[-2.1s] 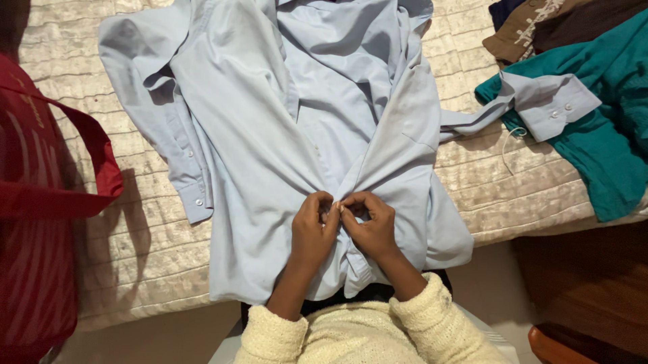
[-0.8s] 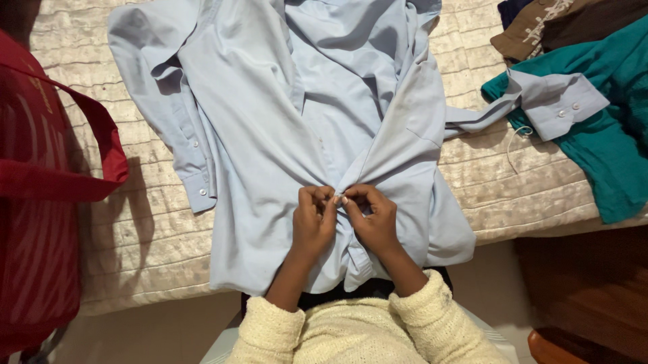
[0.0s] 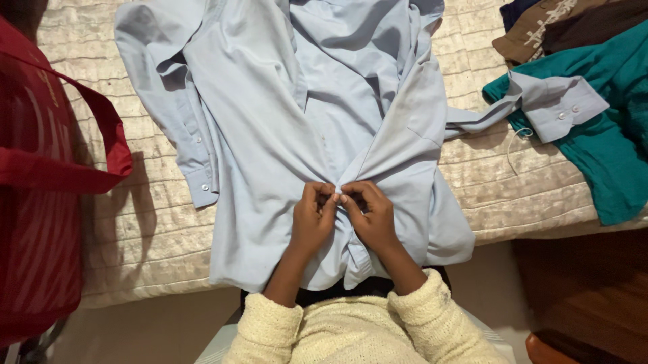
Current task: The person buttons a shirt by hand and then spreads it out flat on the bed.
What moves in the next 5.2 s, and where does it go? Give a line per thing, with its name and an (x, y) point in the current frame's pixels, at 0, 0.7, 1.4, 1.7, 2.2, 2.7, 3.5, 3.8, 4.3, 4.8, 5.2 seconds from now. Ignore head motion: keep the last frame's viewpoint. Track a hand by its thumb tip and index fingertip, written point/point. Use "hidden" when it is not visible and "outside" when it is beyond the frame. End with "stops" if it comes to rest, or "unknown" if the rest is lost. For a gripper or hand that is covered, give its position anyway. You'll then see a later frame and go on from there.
light blue button-up shirt: (334, 126) (336, 128) (333, 128) (333, 141) (332, 168) (332, 164) (336, 148) (337, 144) (337, 162) stops
left hand: (335, 195)/(328, 192) (333, 204)/(328, 197) (214, 237)/(203, 238) (180, 279)/(167, 282) (202, 303)/(182, 299) (236, 282)/(221, 274) (349, 273)/(346, 244) (356, 272)/(350, 239) (350, 334)/(366, 304) (347, 320)/(346, 316) (358, 294)/(353, 292)
right hand: (343, 197)/(345, 190) (343, 197)/(347, 192) (438, 203)/(452, 191) (467, 224)/(473, 219) (464, 227)/(470, 218) (434, 72)/(457, 59) (428, 6)/(430, 9) (370, 114)/(375, 71) (454, 144)/(460, 144) (374, 214)/(370, 206) (340, 229)/(359, 210)

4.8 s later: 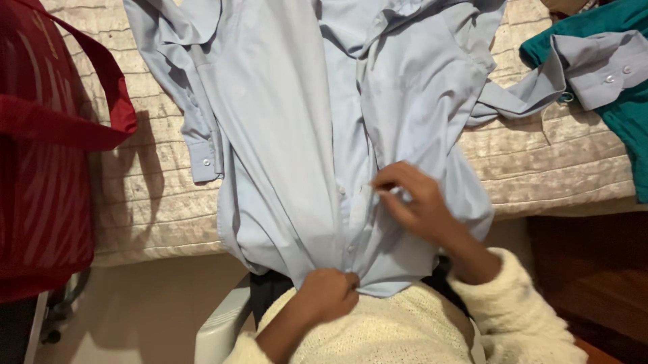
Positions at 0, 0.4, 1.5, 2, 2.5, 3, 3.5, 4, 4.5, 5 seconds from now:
left hand: (352, 292)/(352, 288) (364, 268)/(358, 266) (337, 192)/(331, 186) (337, 195)/(333, 188) (335, 197)/(333, 191) (335, 198)/(333, 192) (338, 196)/(336, 190) (349, 192)/(344, 183) (356, 189)/(351, 182) (357, 190)/(352, 183)
right hand: (382, 188)/(379, 180) (346, 203)/(367, 183) (346, 192)/(362, 175) (363, 193)/(366, 180) (365, 191)/(365, 182) (362, 191)/(361, 182) (367, 191)/(366, 177) (369, 187)/(372, 175) (374, 188)/(378, 177) (375, 191)/(384, 177)

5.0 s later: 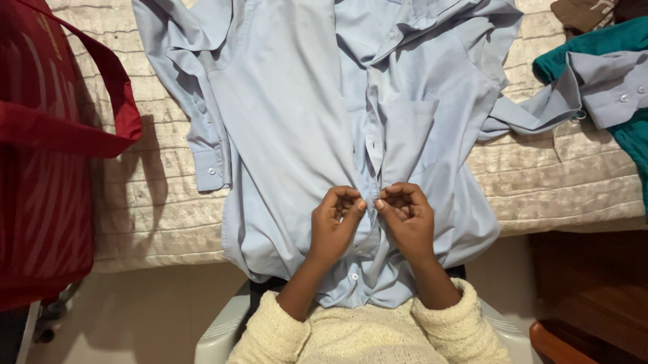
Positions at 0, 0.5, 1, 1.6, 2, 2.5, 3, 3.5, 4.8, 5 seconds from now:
right hand: (381, 203)/(390, 190) (373, 206)/(383, 189) (371, 205)/(379, 197) (373, 206)/(375, 198) (372, 205)/(376, 199) (372, 205)/(375, 198) (368, 208)/(372, 198) (363, 212)/(368, 199) (364, 211)/(368, 205) (362, 212)/(368, 205)

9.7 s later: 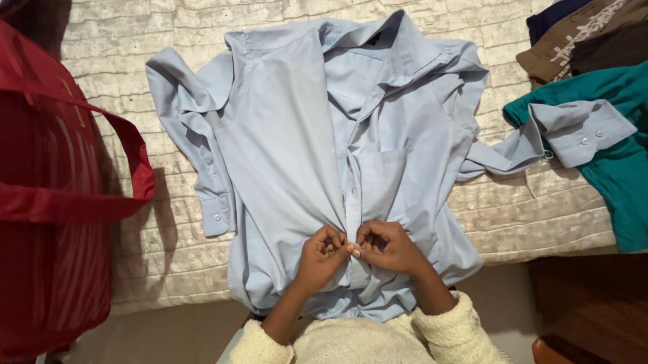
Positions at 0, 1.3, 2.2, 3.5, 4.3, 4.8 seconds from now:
left hand: (350, 247)/(338, 247) (347, 86)/(325, 62) (338, 52)/(336, 35) (332, 42)/(329, 41) outside unknown
right hand: (355, 253)/(360, 245) (362, 124)/(362, 118) (360, 124)/(360, 115) (362, 125)/(362, 116) (367, 119)/(363, 111) (367, 118)/(363, 112)

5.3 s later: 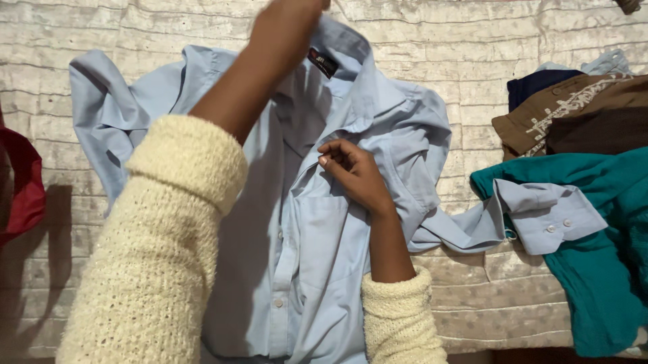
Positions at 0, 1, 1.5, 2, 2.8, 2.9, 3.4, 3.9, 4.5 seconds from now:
light blue button-up shirt: (287, 236) (292, 229) (306, 227) (302, 230) (300, 231) (304, 238) (307, 275) (301, 294) (305, 288)
left hand: (310, 20)/(324, 6) (156, 225)/(150, 204) (159, 231)/(162, 216) (155, 230)/(155, 215) (177, 266)/(125, 237) (178, 281)/(125, 254) outside/(136, 346) outside/(210, 337) (289, 281)/(290, 273)
right hand: (323, 161)/(319, 153) (326, 160)/(329, 156) (297, 129)/(300, 106) (400, 170)/(427, 142) (423, 305)/(433, 289) (436, 322)/(444, 307) outside/(435, 348) outside/(369, 345) (296, 312)/(326, 290)

